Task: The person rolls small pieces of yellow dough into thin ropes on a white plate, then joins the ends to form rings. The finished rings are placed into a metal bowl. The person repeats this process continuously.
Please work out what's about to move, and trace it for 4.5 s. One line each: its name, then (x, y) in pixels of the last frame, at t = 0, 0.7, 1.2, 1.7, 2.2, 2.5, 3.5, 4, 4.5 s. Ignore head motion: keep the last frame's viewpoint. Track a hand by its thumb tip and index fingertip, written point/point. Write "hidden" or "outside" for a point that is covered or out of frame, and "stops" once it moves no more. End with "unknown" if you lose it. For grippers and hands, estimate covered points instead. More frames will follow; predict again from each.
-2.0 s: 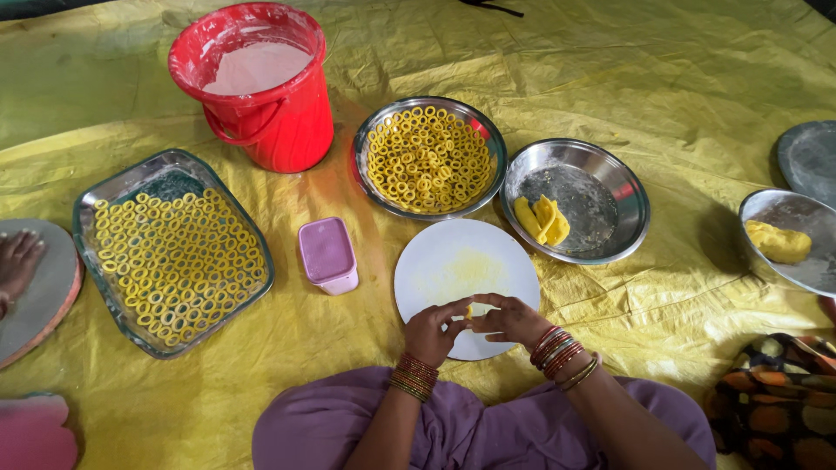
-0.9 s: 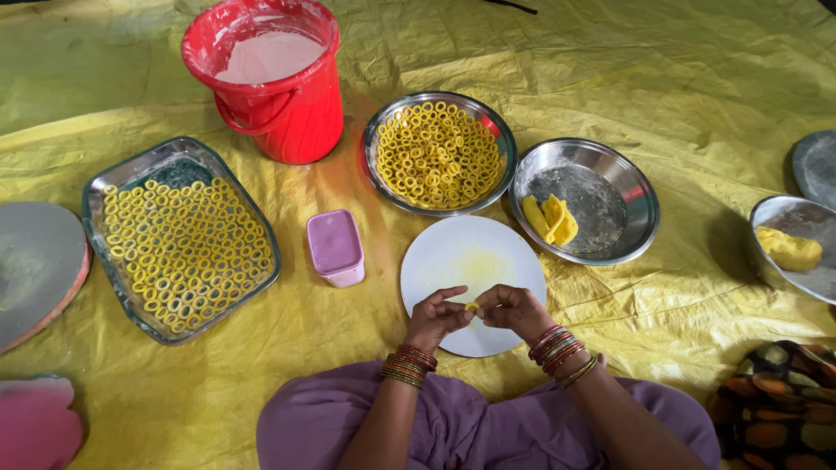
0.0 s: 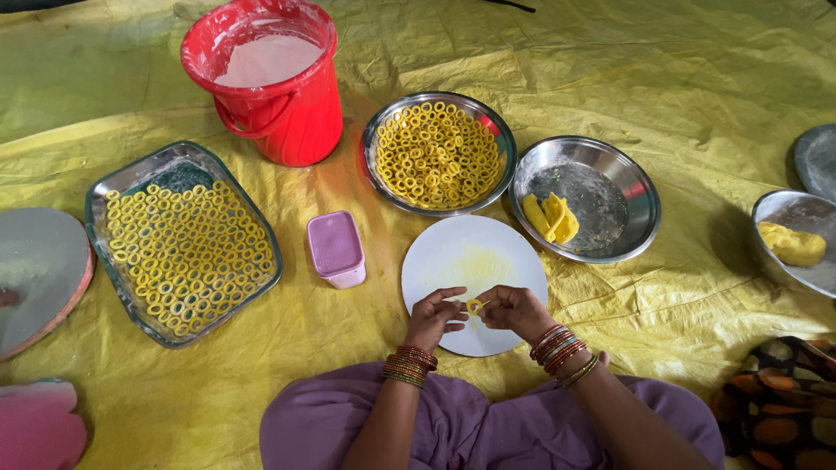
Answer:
small yellow dough ring: (474, 307) (476, 306) (453, 156) hidden hidden hidden hidden hidden hidden
thin yellow dough rope: (559, 219) (559, 219) (559, 219) (559, 219) (555, 205) (561, 212) (490, 294) (511, 309) (511, 309)
left hand: (460, 308)/(464, 292) (458, 298)/(462, 293) (458, 308)/(451, 297) (454, 302)/(458, 292) (460, 304)/(458, 285) (460, 304)/(457, 293) (449, 306)/(448, 297) (483, 315)/(476, 289) (510, 290)/(474, 264)
right hand: (487, 315)/(477, 303) (487, 309)/(482, 306) (447, 179)/(454, 151) (573, 236)/(576, 231) (546, 215)/(568, 209) (560, 213)/(565, 213) (486, 310)/(491, 290) (498, 320)/(460, 318) (550, 315)/(492, 310)

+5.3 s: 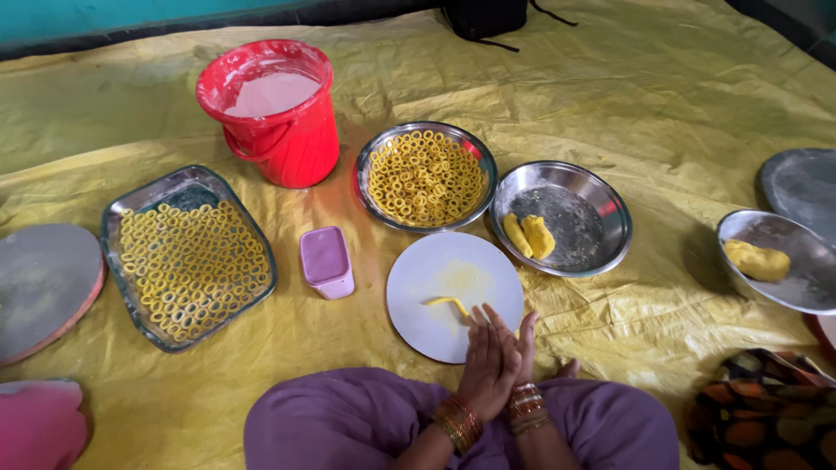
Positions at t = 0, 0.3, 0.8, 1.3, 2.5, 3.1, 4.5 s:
left hand: (519, 355)/(492, 321) (539, 389)/(508, 351) (497, 292)/(468, 269) (472, 316)/(476, 302) (450, 312)/(459, 331) (468, 324)/(468, 308) (506, 361)/(496, 326)
right hand: (540, 315)/(483, 304) (551, 313)/(491, 293) (550, 314)/(483, 300) (547, 315)/(483, 287) (539, 320)/(478, 293) (547, 312)/(489, 286) (551, 313)/(497, 276)

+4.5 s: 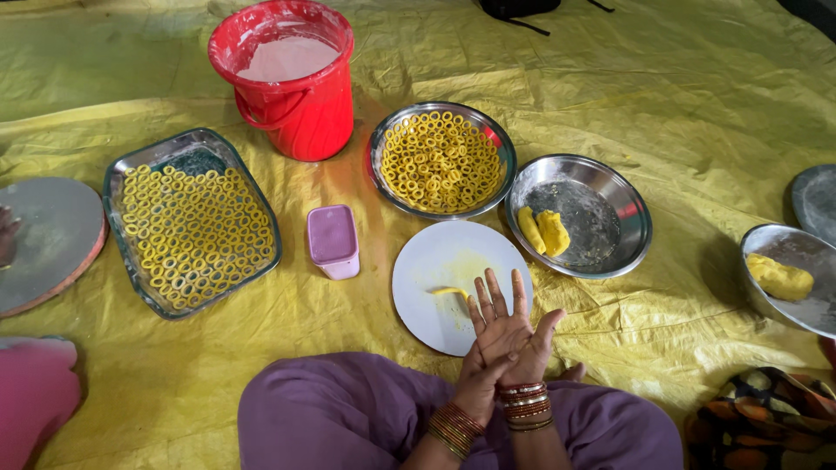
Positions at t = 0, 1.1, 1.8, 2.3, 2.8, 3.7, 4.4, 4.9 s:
left hand: (514, 356)/(506, 319) (505, 357)/(501, 316) (415, 323)/(450, 309) (429, 299)/(424, 282) (419, 290)/(426, 278) (497, 372)/(489, 351) (498, 370)/(495, 351) (449, 344)/(457, 316)
right hand: (566, 311)/(512, 269) (561, 312)/(509, 271) (422, 303)/(439, 270) (471, 316)/(481, 304) (492, 308)/(495, 291) (521, 285)/(541, 287) (533, 287)/(537, 291) (467, 307)/(471, 282)

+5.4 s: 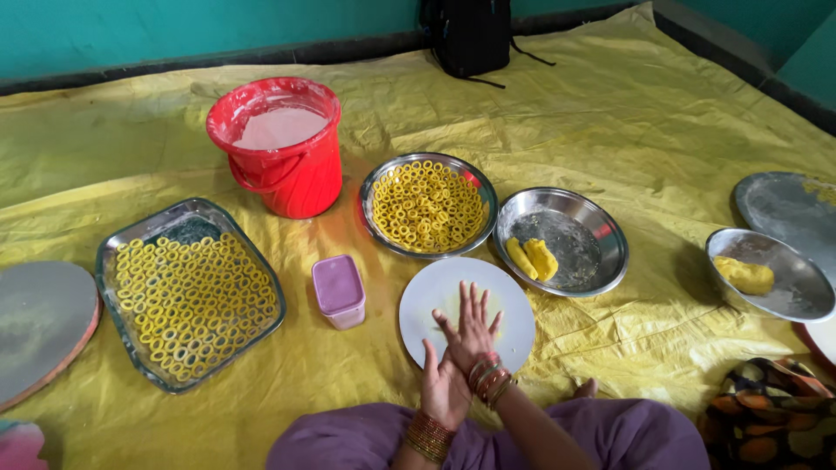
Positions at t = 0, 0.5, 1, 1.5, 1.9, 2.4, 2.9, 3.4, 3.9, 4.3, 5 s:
thin yellow dough rope: (464, 328) (464, 328) (464, 328) (459, 322) (461, 286) (462, 320) (456, 283) (456, 331) (456, 321) (455, 323) (453, 328)
left hand: (421, 342)/(464, 324) (408, 328)/(428, 308) (387, 327)/(407, 304) (386, 299)/(389, 281) (398, 292)/(397, 286) (390, 285)/(391, 282) (386, 286)/(391, 283) (384, 285)/(391, 282) (380, 284)/(388, 280) (379, 284)/(388, 280) (385, 295)/(389, 292)
right hand: (435, 312)/(465, 281) (419, 361)/(438, 326) (377, 347)/(399, 308) (444, 311)/(471, 275) (438, 282)/(468, 249) (442, 344)/(454, 299) (438, 266)/(467, 234) (417, 347)/(432, 296) (412, 323)/(424, 277) (412, 286)/(430, 246) (445, 385)/(461, 334)

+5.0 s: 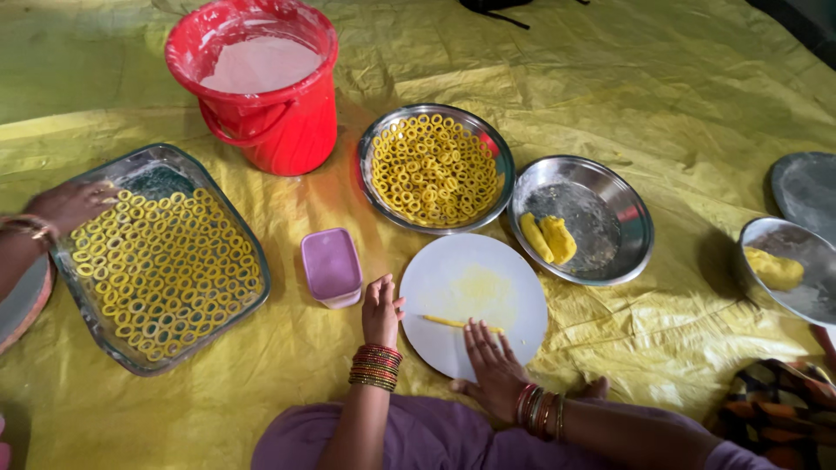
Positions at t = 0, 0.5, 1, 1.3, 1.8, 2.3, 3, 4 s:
thin yellow dough rope: (462, 325) (462, 306) (468, 287) (457, 323) (459, 307) (469, 289) (463, 303) (453, 308)
right hand: (450, 382)/(467, 327) (463, 334)/(483, 284) (470, 296)/(494, 252) (465, 374)/(480, 322) (461, 356)/(484, 306) (469, 321)/(494, 276) (462, 354)/(489, 307) (444, 344)/(470, 297)

